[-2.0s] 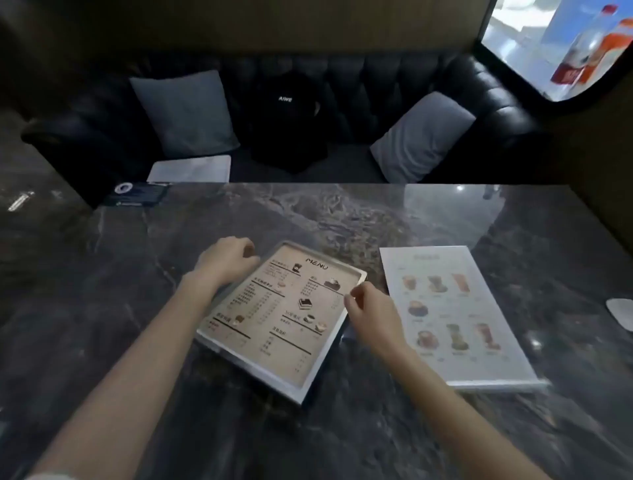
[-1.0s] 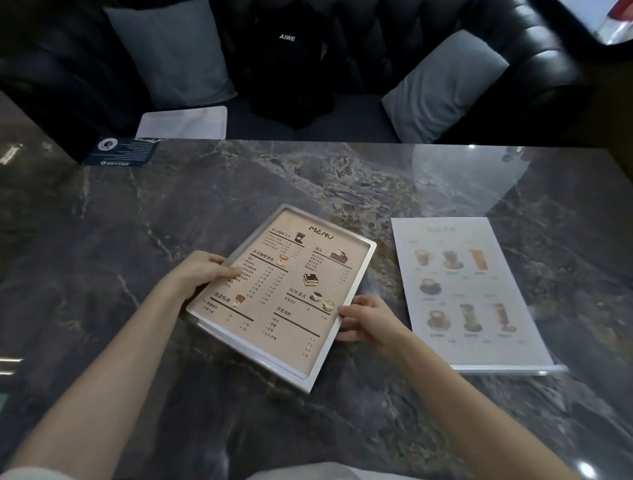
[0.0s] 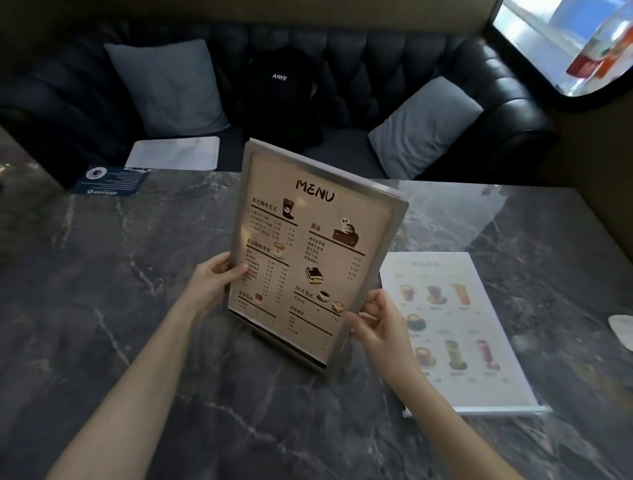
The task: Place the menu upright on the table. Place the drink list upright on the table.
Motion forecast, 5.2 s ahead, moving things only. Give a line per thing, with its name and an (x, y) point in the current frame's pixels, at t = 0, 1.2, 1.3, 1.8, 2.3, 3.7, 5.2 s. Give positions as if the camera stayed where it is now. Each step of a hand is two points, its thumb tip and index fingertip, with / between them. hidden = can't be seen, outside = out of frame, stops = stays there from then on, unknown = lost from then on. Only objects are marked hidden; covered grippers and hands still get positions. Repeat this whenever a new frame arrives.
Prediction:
brown menu in metal-framed stand: (304, 262) (281, 280) stops
white drink list in acrylic stand: (445, 324) (445, 324) (445, 324) (445, 324) (436, 323) outside outside
left hand: (247, 268)/(250, 257) (237, 279)/(236, 272) (240, 284)/(230, 283) (416, 367)/(398, 359) (428, 379)/(395, 352) outside outside
right hand: (346, 314)/(353, 307) (331, 332)/(329, 312) (341, 331)/(332, 318) (510, 341)/(502, 326) (508, 388)/(505, 354) outside outside

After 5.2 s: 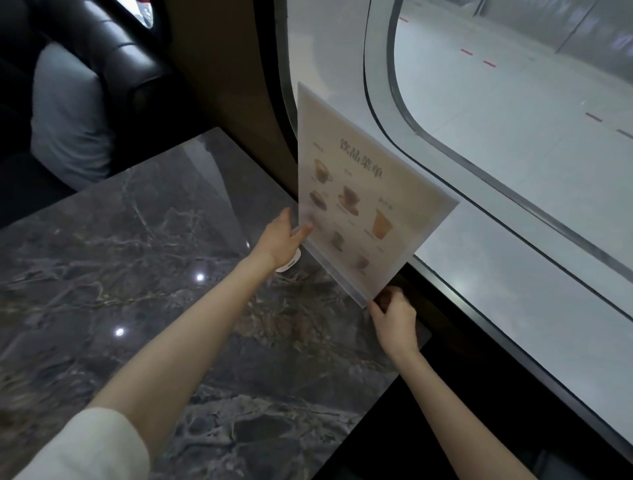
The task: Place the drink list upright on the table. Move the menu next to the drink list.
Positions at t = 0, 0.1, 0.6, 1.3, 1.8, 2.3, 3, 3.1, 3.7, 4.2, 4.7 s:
brown menu in metal-framed stand: outside outside outside outside outside outside outside outside (7, 239) (181, 137) (221, 140)
left hand: (312, 223)/(291, 210) (298, 239)/(284, 234) (142, 349)/(132, 336) outside outside outside outside outside outside (102, 119)/(135, 134) (169, 119)/(186, 128)
right hand: (371, 298)/(382, 289) (367, 303)/(375, 305) (189, 356)/(202, 328) outside outside outside outside outside (89, 292)/(66, 269) (229, 188)/(229, 176) (252, 185)/(248, 169)

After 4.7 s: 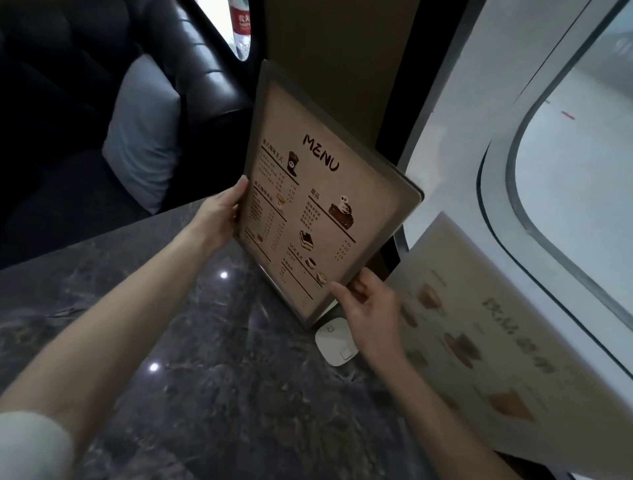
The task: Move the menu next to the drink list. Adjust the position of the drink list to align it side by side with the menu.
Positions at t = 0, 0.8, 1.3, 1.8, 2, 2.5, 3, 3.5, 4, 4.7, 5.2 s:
brown menu in metal-framed stand: (303, 215) (315, 221) (315, 225) (318, 250) (315, 232) (320, 234) (325, 224) (340, 216) (348, 214) (364, 236) (364, 236)
left hand: (249, 179)/(265, 190) (269, 189)/(282, 197) (286, 220)/(279, 217) (300, 265)/(309, 286) (291, 276)/(295, 276) (298, 279)/(316, 280) (303, 274)/(316, 273) (315, 268)/(324, 269) (321, 267)/(331, 269) (377, 335)/(380, 330) (398, 378)/(380, 341)
right hand: (331, 283)/(332, 265) (336, 290)/(339, 278) (347, 284)/(349, 272) (404, 227)/(391, 210) (424, 178)/(407, 149) (377, 183)/(376, 192) (384, 177)/(387, 194) (405, 173)/(408, 190) (412, 172)/(411, 185) (503, 222)/(490, 244) (509, 283)/(495, 286)

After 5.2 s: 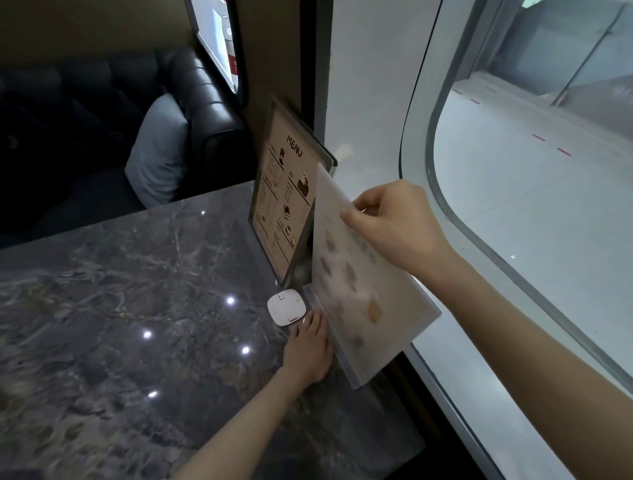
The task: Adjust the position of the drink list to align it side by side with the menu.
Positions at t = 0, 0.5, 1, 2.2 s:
left hand: (331, 335)/(322, 307) (313, 336)/(305, 305) (306, 335)/(302, 308) (307, 336)/(301, 308)
right hand: (347, 203)/(350, 213) (347, 188)/(352, 200) (363, 192)/(359, 200) (368, 191)/(366, 201)

